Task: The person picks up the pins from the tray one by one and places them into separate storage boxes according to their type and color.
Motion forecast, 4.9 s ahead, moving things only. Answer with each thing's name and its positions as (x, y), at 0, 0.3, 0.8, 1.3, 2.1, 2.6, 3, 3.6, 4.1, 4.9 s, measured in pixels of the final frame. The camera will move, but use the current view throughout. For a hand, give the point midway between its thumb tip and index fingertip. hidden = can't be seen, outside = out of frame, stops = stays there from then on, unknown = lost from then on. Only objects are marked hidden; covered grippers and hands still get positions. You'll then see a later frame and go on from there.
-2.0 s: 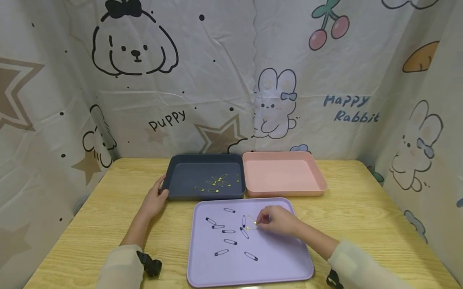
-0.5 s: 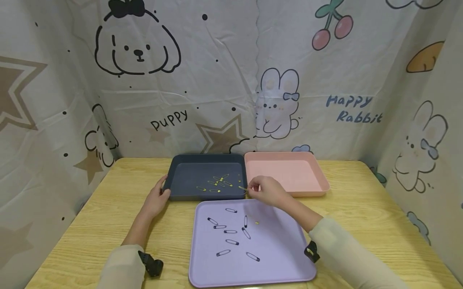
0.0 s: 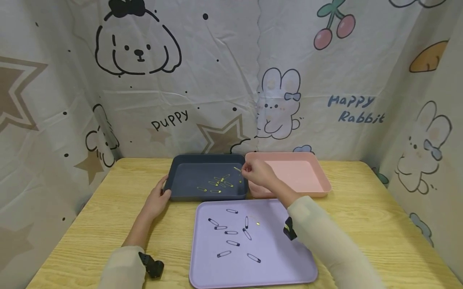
gold safety pin: (238, 169) (237, 165) (230, 163) (228, 175) stops
right hand: (243, 171) (242, 167) (236, 165) (235, 161) (243, 168) (248, 175) (252, 182) (254, 203) (257, 222) (257, 214)

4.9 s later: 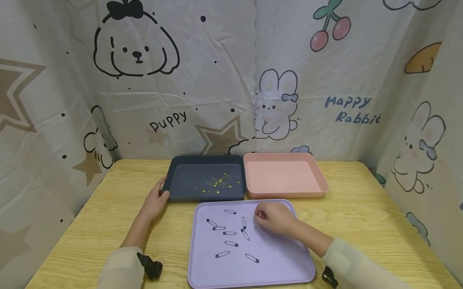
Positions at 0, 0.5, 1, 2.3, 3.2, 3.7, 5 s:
gold safety pin: (255, 219) (255, 195) (252, 174) (232, 168) (234, 176) (234, 176) hidden
right hand: (255, 215) (257, 192) (254, 171) (235, 169) (244, 164) (255, 161) (317, 171)

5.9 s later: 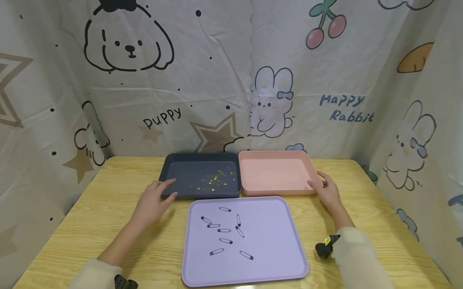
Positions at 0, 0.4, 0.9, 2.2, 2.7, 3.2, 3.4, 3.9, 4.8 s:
black safety pin: (217, 251) (217, 251) (217, 251) (226, 223) (233, 195) (247, 176) (252, 173) (255, 166) (255, 169)
left hand: (178, 187) (207, 214) (217, 249) (220, 223) (230, 194) (242, 178) (247, 175) (251, 169) (250, 169)

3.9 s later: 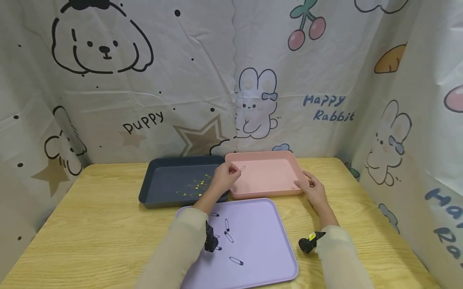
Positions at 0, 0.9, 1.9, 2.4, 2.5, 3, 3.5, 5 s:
black safety pin: (242, 169) (242, 171) (239, 183) stops
left hand: (238, 171) (237, 171) (237, 176) (239, 190) (240, 193) (241, 224) (232, 252) (229, 250)

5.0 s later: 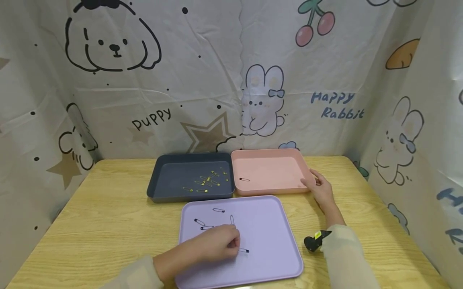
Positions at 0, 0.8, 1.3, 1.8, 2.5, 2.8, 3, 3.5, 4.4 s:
black safety pin: (244, 250) (241, 207) (243, 193) (244, 186) (248, 180) (249, 180) (250, 178) (249, 170) (245, 175)
left hand: (234, 246) (233, 205) (236, 193) (237, 186) (240, 181) (242, 181) (242, 179) (241, 172) (241, 167)

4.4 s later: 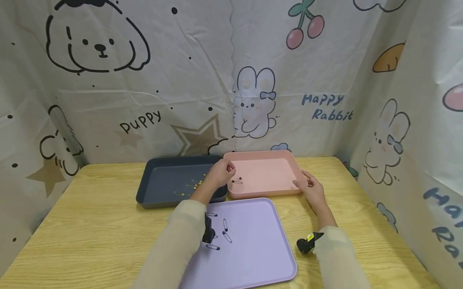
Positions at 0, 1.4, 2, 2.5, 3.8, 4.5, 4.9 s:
black safety pin: (191, 227) (191, 227) (191, 227) (191, 227) (192, 222) (222, 190) (241, 183)
left hand: (233, 170) (225, 184) (213, 203) (197, 220) (186, 221) (217, 191) (233, 183)

